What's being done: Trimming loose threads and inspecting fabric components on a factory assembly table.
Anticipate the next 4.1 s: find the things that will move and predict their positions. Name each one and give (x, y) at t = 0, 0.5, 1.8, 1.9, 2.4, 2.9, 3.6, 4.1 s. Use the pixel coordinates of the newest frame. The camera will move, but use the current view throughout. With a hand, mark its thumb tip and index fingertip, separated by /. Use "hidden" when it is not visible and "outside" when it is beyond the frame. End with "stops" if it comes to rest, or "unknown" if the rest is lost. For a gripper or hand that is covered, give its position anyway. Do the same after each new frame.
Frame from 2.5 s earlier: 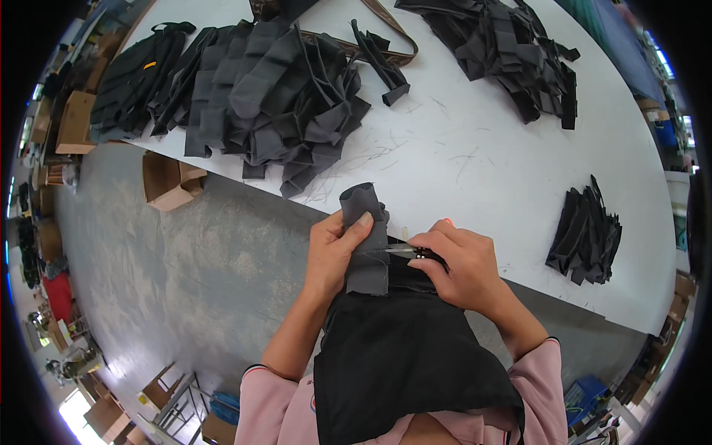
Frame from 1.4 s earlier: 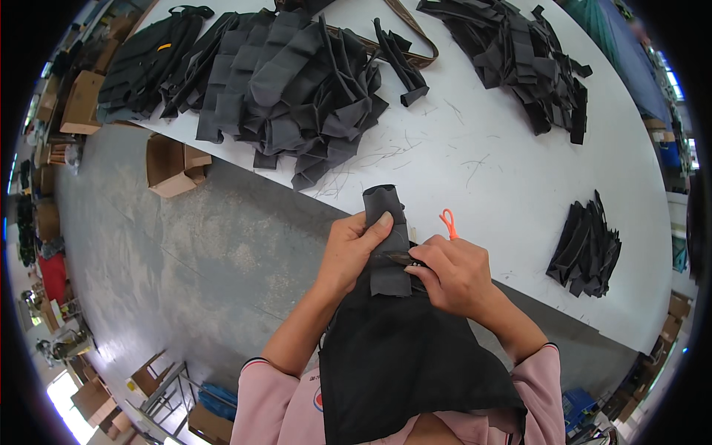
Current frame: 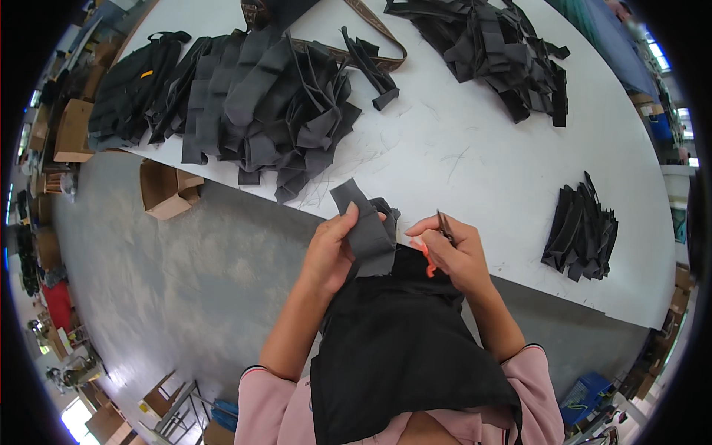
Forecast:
thread snips with orange loop: (445, 230) (401, 225) (542, 205) (492, 197) (450, 187) hidden hidden (437, 190)
dark gray fabric strap: (368, 230) (383, 239) hidden hidden hidden hidden hidden hidden
dark gray fabric strap: hidden hidden (533, 197) (481, 194) (424, 176) (455, 209) (449, 211) (407, 175)
dark gray fabric strap: (372, 70) (372, 70) (372, 70) (372, 70) (372, 70) (358, 59) (368, 76) (379, 93)
left hand: (350, 202)/(378, 215) (372, 208)/(386, 220) (437, 193)/(438, 160) (470, 213)/(452, 153) (428, 209)/(411, 162) (388, 103)/(381, 77) (295, 144)/(304, 102) (394, 192)/(384, 170)
right hand: (426, 234)/(417, 236) (398, 223)/(401, 214) (521, 202)/(540, 186) (474, 201)/(483, 175) (426, 192)/(430, 181) (460, 218)/(457, 201) (450, 210)/(448, 197) (411, 198)/(426, 181)

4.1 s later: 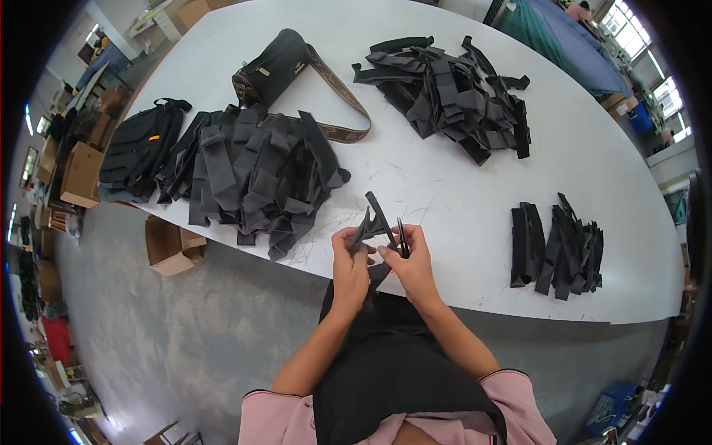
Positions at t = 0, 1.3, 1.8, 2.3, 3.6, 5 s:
thread snips with orange loop: (403, 240) (391, 275) (399, 279) (381, 294) (390, 305) (402, 291)
dark gray fabric strap: (375, 230) (364, 294) (361, 293) (357, 302) (364, 288) (380, 273)
left hand: (365, 247)/(355, 228) (357, 252)/(366, 271) (358, 249)/(364, 272) (362, 259)/(370, 280) (362, 258)/(362, 268) (375, 300)/(372, 271)
right hand: (380, 249)/(393, 234) (393, 281)/(392, 261) (397, 283)/(395, 268) (391, 298)/(384, 286) (389, 303)/(384, 294) (411, 294)/(408, 285)

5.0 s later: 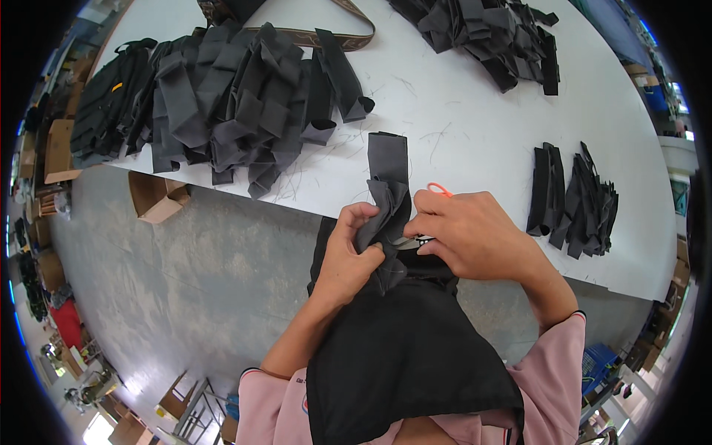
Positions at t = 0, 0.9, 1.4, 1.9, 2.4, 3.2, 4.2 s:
thread snips with orange loop: (416, 241) (412, 265) (385, 264) (375, 264) (384, 268) (387, 266) (400, 240)
dark gray fabric strap: (386, 214) (352, 199) (348, 193) stops
left hand: (380, 248)/(376, 210) (358, 212)/(361, 194) (310, 178)/(354, 163) (312, 182)/(355, 167) (310, 182)/(352, 165) (311, 184)/(353, 167) (318, 193)/(342, 186)
right hand: (426, 246)/(424, 235) (386, 268)/(380, 263) (376, 270)/(385, 248) (380, 271)/(384, 258) (385, 269)/(386, 258) (382, 269)/(386, 256) (393, 241)/(400, 228)

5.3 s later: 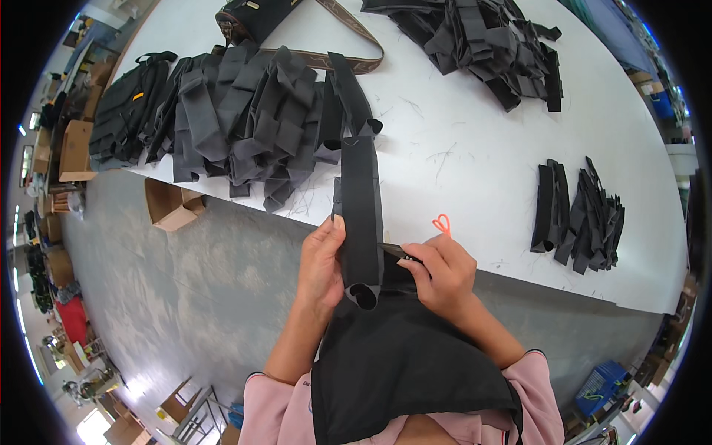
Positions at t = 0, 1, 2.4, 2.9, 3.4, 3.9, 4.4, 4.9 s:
thread snips with orange loop: (405, 257) (374, 264) (395, 259) (424, 248) (412, 237) (409, 234) (394, 236) (418, 215)
dark gray fabric strap: (360, 218) (352, 236) (352, 234) (356, 239) (365, 245) (371, 247) (370, 257) (365, 262)
left hand: (338, 218)/(355, 215) (356, 231)/(378, 225) (310, 225)/(356, 213) (322, 218)/(356, 211) (333, 221)/(366, 219) (344, 224)/(372, 219) (350, 233)/(374, 223) (352, 224)/(383, 198)
right hand: (408, 257)/(412, 248) (377, 265)/(381, 252) (368, 267)/(370, 247) (411, 255)/(420, 230) (411, 238)/(412, 224) (410, 238)/(409, 221) (396, 242)/(396, 227) (405, 221)/(411, 204)

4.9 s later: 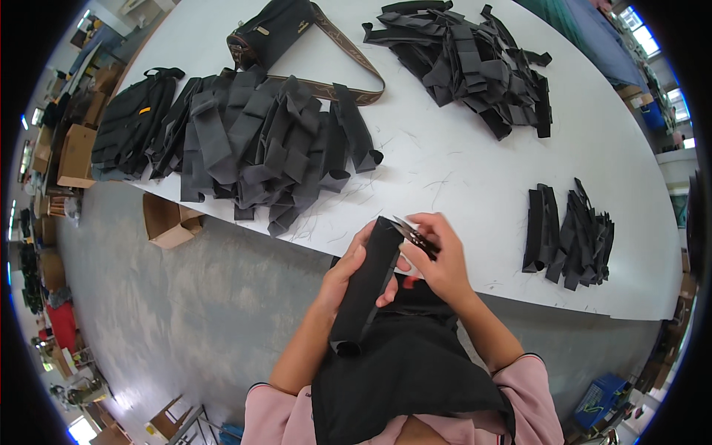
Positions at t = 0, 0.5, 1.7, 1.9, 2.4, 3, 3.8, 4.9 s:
thread snips with orange loop: (417, 239) (420, 240) (418, 253) (412, 255) (421, 248) (410, 214) (420, 257) (409, 256)
dark gray fabric strap: (368, 283) (369, 290) (361, 310) (359, 312) (360, 260) (381, 270) (380, 275) (383, 278)
left hand: (358, 247)/(385, 223) (368, 251)/(392, 231) (376, 267)/(404, 262) (376, 269)/(403, 260) (382, 268)/(380, 234) (382, 259)/(386, 243) (375, 256)/(394, 243) (381, 262)/(389, 239)
right hand: (405, 245)/(411, 229) (420, 244)/(416, 228) (420, 263)/(410, 249) (420, 263)/(409, 247) (418, 254)/(419, 237) (396, 221)/(398, 222) (421, 262)/(423, 248) (411, 263)/(410, 245)

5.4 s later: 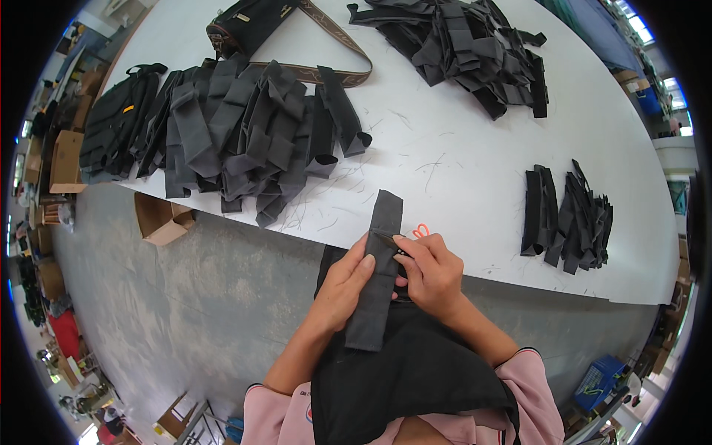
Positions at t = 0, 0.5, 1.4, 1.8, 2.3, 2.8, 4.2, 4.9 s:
thread snips with orange loop: (396, 247) (409, 251) (393, 267) (425, 235) (420, 234) (412, 237) (388, 236) (402, 261)
dark gray fabric strap: (376, 270) (378, 254) (373, 247) (369, 245) (369, 248) (366, 252) (374, 256) (349, 236)
left hand: (372, 254)/(381, 231) (372, 248)/(380, 230) (373, 242)/(373, 242) (374, 251)/(373, 237) (376, 254)/(375, 238) (372, 262)/(372, 236) (378, 267)/(375, 233) (349, 238)/(361, 227)
right hand: (406, 254)/(399, 239) (399, 249)/(402, 236) (381, 266)/(386, 260) (414, 239)/(422, 222) (415, 238)/(418, 223) (414, 242)/(414, 228) (390, 246)/(387, 224) (408, 257)/(403, 244)

